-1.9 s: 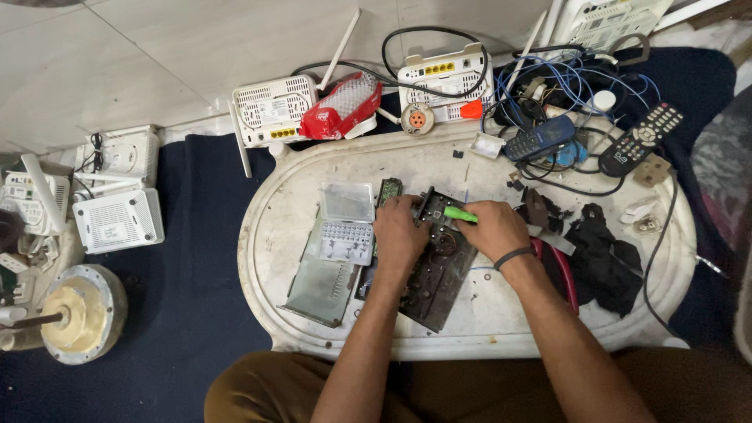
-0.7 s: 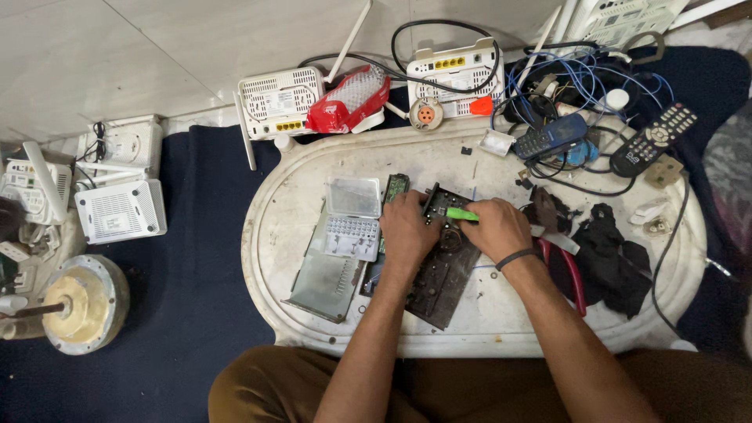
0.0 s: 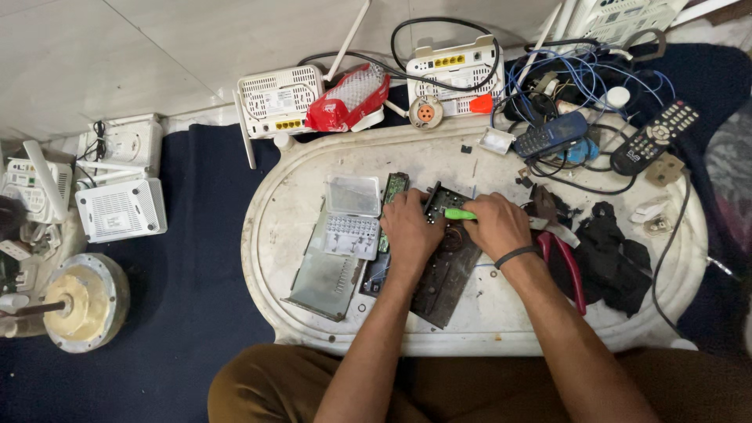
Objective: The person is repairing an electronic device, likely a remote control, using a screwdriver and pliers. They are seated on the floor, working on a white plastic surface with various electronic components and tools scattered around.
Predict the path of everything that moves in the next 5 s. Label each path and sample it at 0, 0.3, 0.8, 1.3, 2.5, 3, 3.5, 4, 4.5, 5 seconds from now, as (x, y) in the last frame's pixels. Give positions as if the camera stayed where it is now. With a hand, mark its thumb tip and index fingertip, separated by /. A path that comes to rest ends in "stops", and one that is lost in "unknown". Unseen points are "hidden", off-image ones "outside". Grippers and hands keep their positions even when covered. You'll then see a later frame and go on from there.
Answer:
green-handled screwdriver: (458, 214) (459, 212) (467, 206) (462, 222) (452, 239) (450, 239) (463, 228) (489, 203) (487, 207) (480, 210)
gray flat ribbon cable: (553, 229) (553, 229) (553, 229) (553, 229) (553, 229) (553, 229) (553, 229) (478, 218) (467, 213) (466, 219)
left hand: (441, 217)/(425, 197) (444, 216)/(423, 197) (446, 220)/(423, 199) (442, 219)/(423, 198) (428, 215)/(423, 197) (429, 215)/(423, 197) (430, 215)/(422, 196) (462, 218)/(467, 198) (454, 211)/(455, 211) (436, 209)/(437, 197)
right hand: (466, 223)/(467, 212) (466, 217)/(468, 211) (466, 212)/(468, 201) (464, 227)/(455, 216) (467, 232)/(450, 217) (473, 246)/(452, 218) (471, 233)/(462, 210) (471, 223)/(469, 205) (469, 216)/(472, 215) (467, 220)/(474, 215)

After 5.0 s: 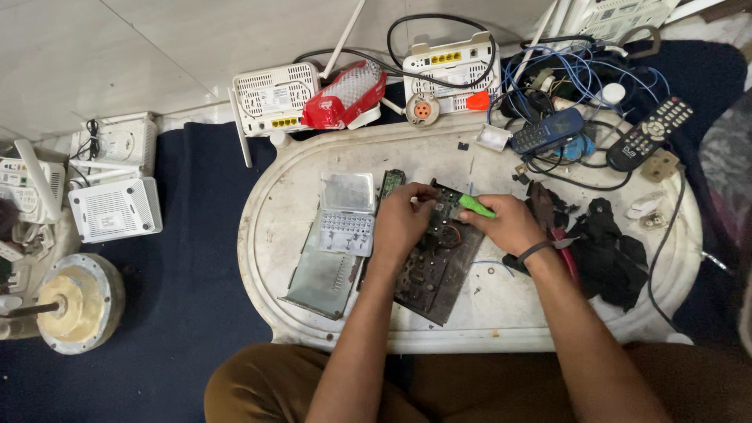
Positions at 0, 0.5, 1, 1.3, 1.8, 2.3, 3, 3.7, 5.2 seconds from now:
green-handled screwdriver: (476, 207) (473, 207) (472, 207) (470, 210) (465, 212) (462, 212) (456, 226) (454, 227) (459, 217)
gray flat ribbon cable: (461, 213) (549, 240) (549, 239) (549, 238) (549, 237) (548, 242) stops
left hand: (432, 206)/(433, 193) (437, 215)/(429, 196) (440, 218)/(430, 196) (441, 219)/(429, 196) (444, 216)/(429, 197) (443, 213)/(428, 196) stops
right hand: (462, 217)/(470, 211) (461, 218)/(466, 206) (458, 216)/(467, 207) (461, 219)/(469, 211) (460, 218)/(465, 208) (462, 216)/(465, 205) (464, 231)/(452, 215) (464, 236)/(451, 215) (463, 225)/(456, 208)

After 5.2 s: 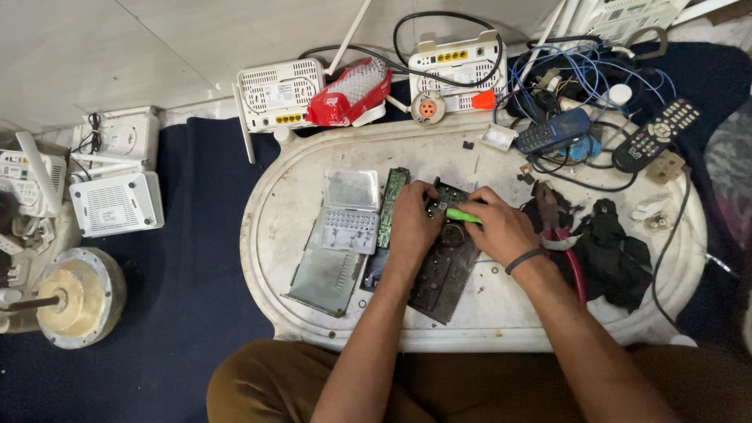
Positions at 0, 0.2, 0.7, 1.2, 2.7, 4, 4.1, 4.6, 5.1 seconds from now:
green-handled screwdriver: (462, 216) (460, 214) (464, 208) (477, 189) (485, 242) (490, 227) (494, 225) (515, 215) (520, 213)
dark open device chassis with circuit board: (441, 254) (442, 253) (441, 253) (442, 253) (425, 253) stops
gray flat ribbon cable: (557, 243) (556, 245) (556, 242) hidden (480, 274) (481, 284) (479, 286) (481, 276) (478, 273)
left hand: (441, 211)/(431, 194) (440, 210)/(431, 193) (443, 214)/(429, 194) (443, 215)/(430, 195) (442, 233)/(439, 221) (472, 256)/(468, 250) (473, 254)/(471, 248) (482, 234)/(484, 230) (486, 236)/(487, 232)
right hand: (466, 225)/(459, 207) (466, 222)/(459, 206) (459, 216)/(461, 197) (476, 202)/(477, 185) (476, 249)/(486, 245) (477, 238)/(480, 255) (481, 235)/(489, 250) (497, 225)/(487, 224) (498, 222)/(496, 219)

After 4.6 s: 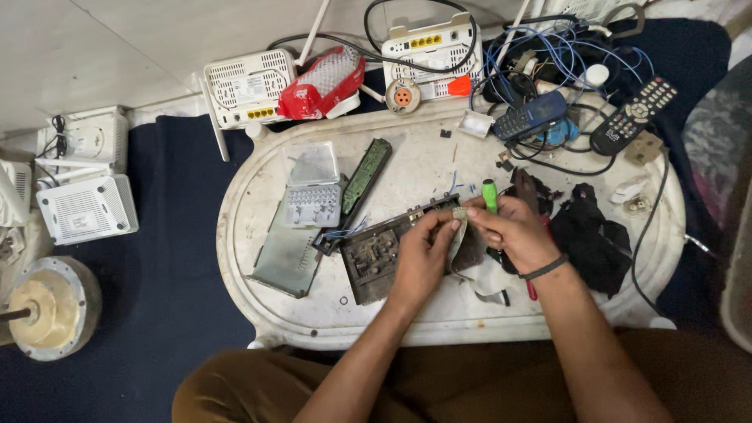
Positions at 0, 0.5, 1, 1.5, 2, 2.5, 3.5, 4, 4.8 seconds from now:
green-handled screwdriver: (491, 202) (497, 200) (497, 205) (484, 205) (486, 206) (481, 201) (462, 222) stops
gray flat ribbon cable: (458, 264) (456, 262) (447, 278) (445, 286) (444, 283) (451, 280) (477, 295) (465, 295) (472, 294)
left hand: (457, 222)/(460, 218) (462, 224)/(463, 220) (452, 217)/(460, 234) (450, 231)/(451, 255) (445, 228)/(440, 253) (449, 220)/(456, 245) (450, 246)/(452, 266) (454, 255)/(436, 262) (456, 255)/(439, 246)
right hand: (473, 213)/(465, 213) (475, 210)/(473, 207) (470, 218)/(463, 207) (462, 221)/(465, 226) (466, 217)/(466, 224) (461, 216)/(456, 210) (451, 234)/(464, 225) (448, 232)/(462, 233) (446, 226)/(463, 229)

